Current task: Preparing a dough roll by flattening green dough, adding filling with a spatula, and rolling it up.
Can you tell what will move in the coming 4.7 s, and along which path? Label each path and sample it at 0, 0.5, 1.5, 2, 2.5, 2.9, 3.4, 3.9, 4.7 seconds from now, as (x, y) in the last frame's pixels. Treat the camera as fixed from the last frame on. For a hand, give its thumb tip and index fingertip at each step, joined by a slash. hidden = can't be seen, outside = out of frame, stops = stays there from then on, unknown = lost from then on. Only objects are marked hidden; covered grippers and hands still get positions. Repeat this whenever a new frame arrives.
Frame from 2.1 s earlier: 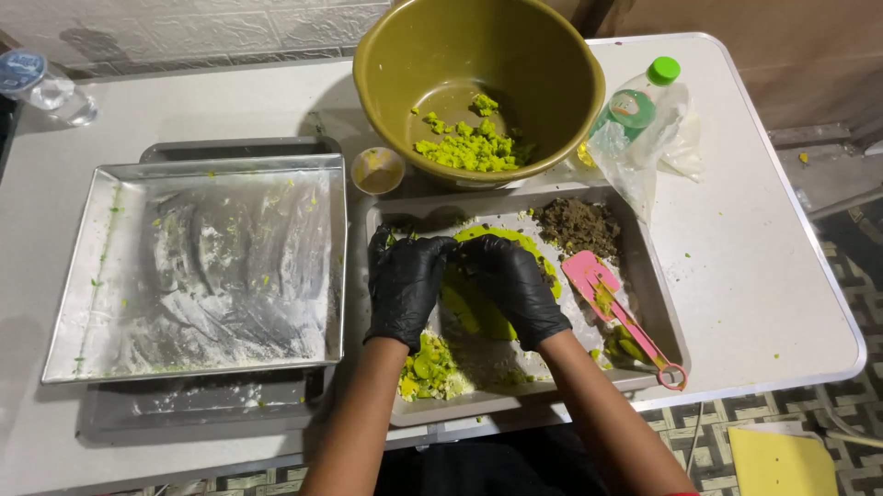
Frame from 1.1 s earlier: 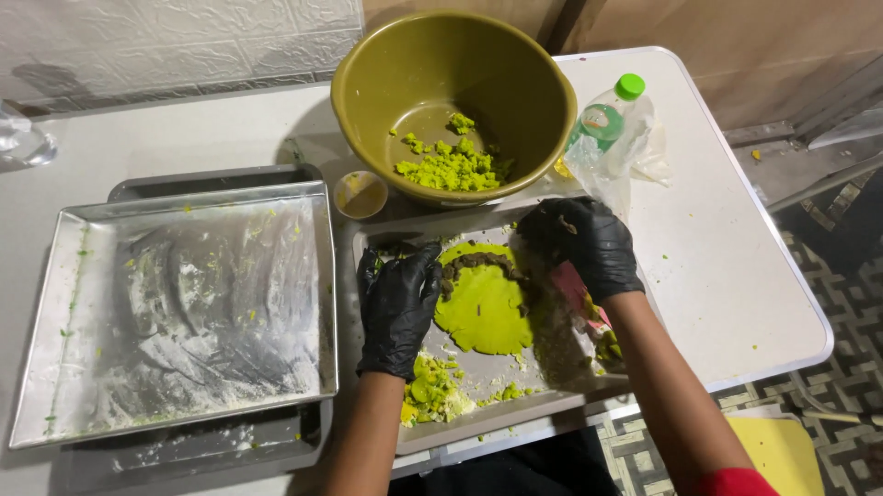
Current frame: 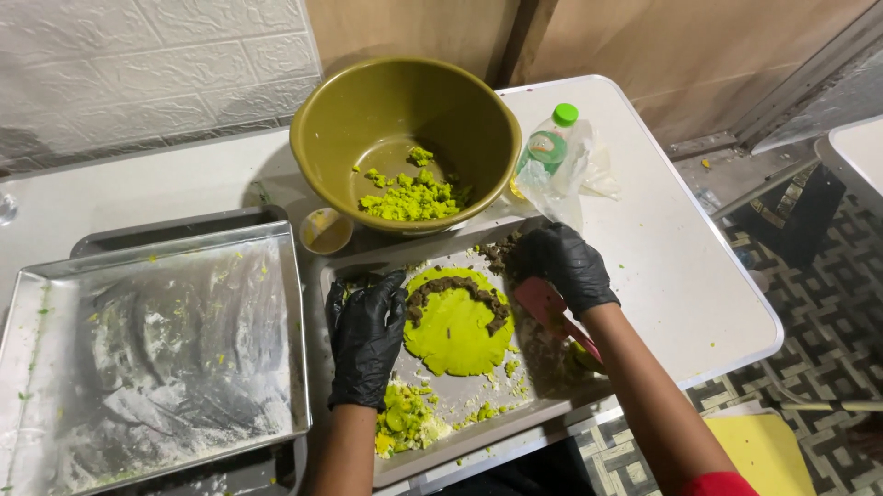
dark brown crumbly filling: (461, 285) (461, 285) (458, 287) (460, 284) (460, 284) (459, 284) (459, 284) (446, 288) (440, 290)
left hand: (400, 294)/(402, 270) (410, 294)/(411, 262) (433, 320)/(421, 303) (429, 315)/(412, 305) (416, 299)/(395, 303) (412, 300)/(404, 272) (399, 298)/(400, 275) (398, 298)/(398, 273) (431, 333)/(426, 310)
right hand: (538, 258)/(533, 239) (553, 255)/(553, 229) (526, 303)/(526, 270) (537, 298)/(538, 272) (560, 294)/(562, 274) (531, 245)/(540, 218) (533, 254)/(530, 237) (444, 343)/(429, 320) (456, 348)/(441, 324)

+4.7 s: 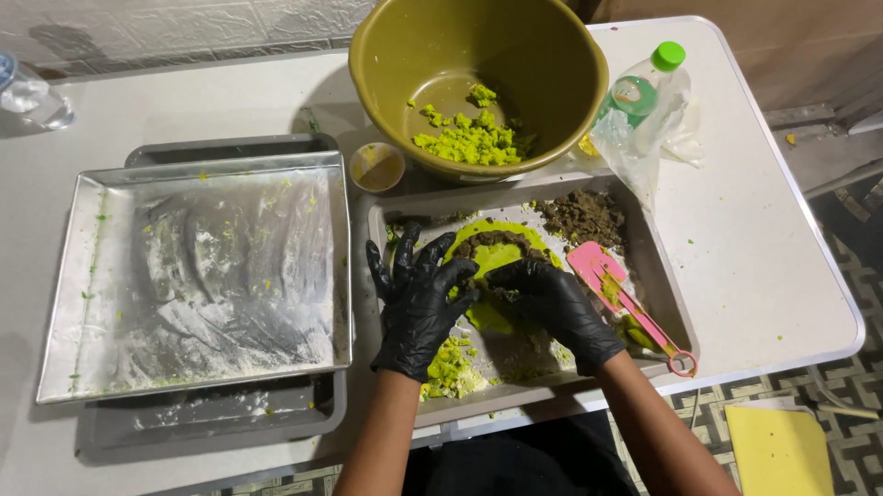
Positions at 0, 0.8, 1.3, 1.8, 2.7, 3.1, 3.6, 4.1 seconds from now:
dark brown crumbly filling: (490, 245) (498, 246) (506, 245) (506, 245) (507, 244) (502, 244) (508, 243) (513, 245)
left hand: (476, 289)/(474, 264) (480, 313)/(485, 284) (481, 297)/(486, 268) (484, 302)/(495, 272) (492, 313)/(501, 293) (497, 316)/(498, 296) (500, 319)/(500, 293) (504, 322)/(509, 288)
right hand: (500, 307)/(486, 280) (518, 289)/(527, 271) (584, 228)/(584, 209) (592, 233)/(591, 208) (510, 324)/(504, 297) (532, 308)/(530, 291) (536, 292)/(530, 276) (542, 303)/(541, 280)

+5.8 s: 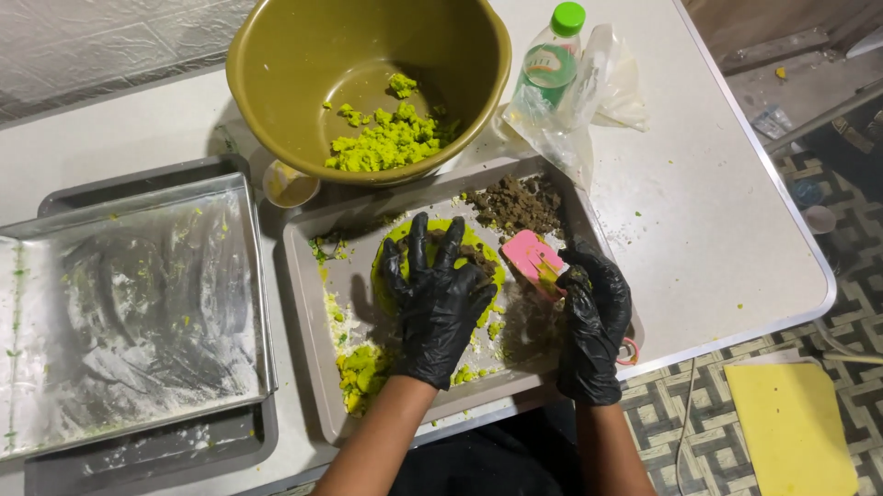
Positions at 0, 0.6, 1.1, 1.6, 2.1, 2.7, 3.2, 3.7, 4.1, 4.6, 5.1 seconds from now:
dark brown crumbly filling: (477, 258) (480, 267) (482, 276) (485, 277) (482, 299) (482, 299) (482, 299) (482, 299) (482, 299) (482, 299) (487, 272)
left hand: (492, 282)/(479, 276) (484, 257)/(477, 248) (480, 202)/(478, 195) (487, 239)/(486, 229) (512, 238)/(507, 228) (509, 213)/(520, 199) (488, 237)/(497, 189) (509, 222)/(512, 207) (518, 221)/(519, 203) (523, 235)/(519, 218) (477, 295)/(475, 275)
right hand: (557, 278)/(562, 255) (566, 275)/(571, 254) (576, 269)/(583, 245) (580, 269)/(589, 244) (583, 269)/(592, 241) (584, 269)/(591, 240) (583, 264)/(589, 235) (587, 267)/(591, 236) (589, 266)/(592, 235) (578, 268)/(577, 235) (562, 272)/(562, 238)

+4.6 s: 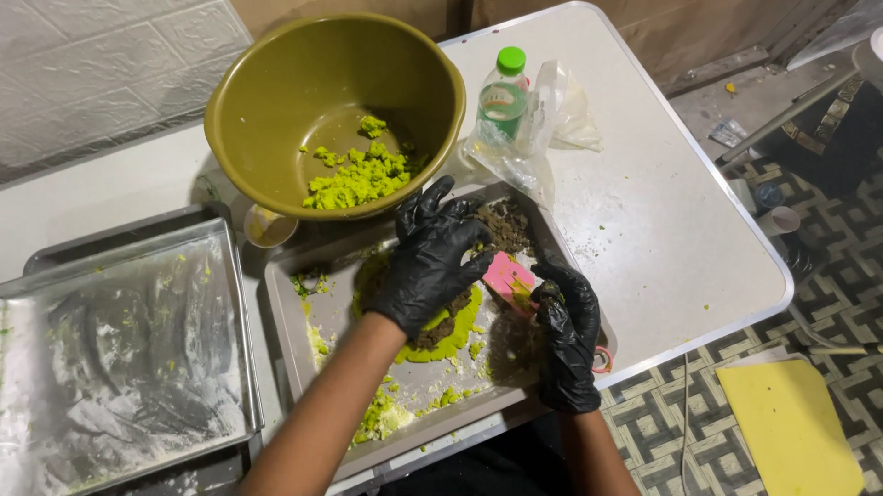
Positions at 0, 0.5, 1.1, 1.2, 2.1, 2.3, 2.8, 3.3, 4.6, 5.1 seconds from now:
dark brown crumbly filling: (436, 331) (451, 298) (415, 278) (411, 278) (392, 275) (394, 275) (393, 275) (389, 276) (401, 334) (395, 333)
left hand: (489, 260)/(484, 244) (453, 321)/(450, 301) (459, 324)/(465, 300) (455, 321)/(462, 295) (461, 344)/(440, 275) (464, 344)/(442, 277) (468, 336)/(438, 276) (463, 324)/(425, 266) (400, 269)/(394, 255) (383, 279)/(373, 266)
right hand: (537, 286)/(536, 256) (523, 292)/(522, 259) (476, 323)/(465, 294) (478, 322)/(467, 290) (477, 325)/(469, 280) (478, 325)/(473, 278) (473, 315)/(468, 274) (469, 293)/(465, 250) (410, 275)/(403, 250) (403, 274)/(398, 255)

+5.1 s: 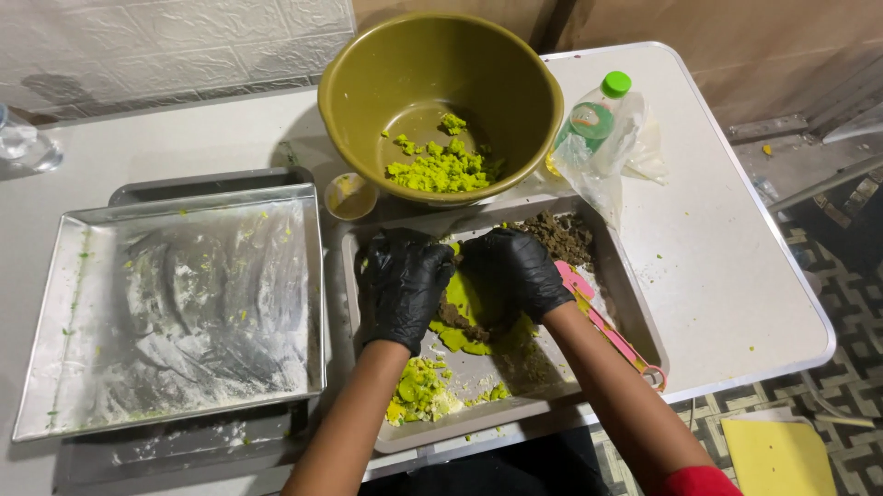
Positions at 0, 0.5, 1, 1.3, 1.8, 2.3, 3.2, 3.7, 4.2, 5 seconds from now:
dark brown crumbly filling: (461, 321) (462, 317) (465, 328) (488, 295) stops
left hand: (453, 269)/(446, 254) (450, 298)/(424, 273) (440, 301)/(423, 273) (464, 325)/(448, 270) (451, 351)/(437, 296) (454, 349)/(441, 292) (454, 329)/(433, 270) (453, 310)/(433, 255) (460, 317)/(439, 258) (468, 300)/(462, 244)
right hand: (470, 268)/(468, 249) (446, 266)/(442, 256) (446, 280)/(438, 266) (529, 268)/(529, 233) (602, 328)/(613, 288) (583, 332)/(589, 295) (581, 331)/(590, 290) stops

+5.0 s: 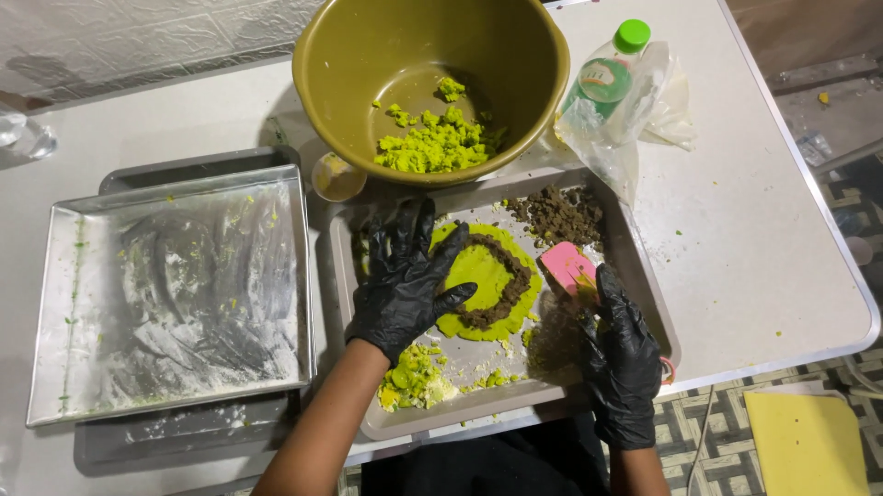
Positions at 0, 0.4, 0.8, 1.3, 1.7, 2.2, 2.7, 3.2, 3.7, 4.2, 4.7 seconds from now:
left hand: (471, 285)/(464, 226) (479, 290)/(475, 225) (483, 285)/(478, 225) (503, 285)/(499, 217) (513, 298)/(510, 231) (528, 302)/(527, 236) (535, 315)/(536, 255) (541, 315)/(540, 249) (349, 292)/(377, 266) (364, 280)/(386, 247) (382, 258)/(392, 224)
right hand: (590, 316)/(606, 273) (592, 319)/(606, 271) (593, 317)/(606, 273) (592, 319)/(606, 273) (592, 318)/(607, 273) (595, 318)/(609, 272) (587, 312)/(606, 273) (589, 313)/(613, 274) (514, 336)/(516, 286) (519, 340)/(501, 296) (516, 352)/(486, 309)

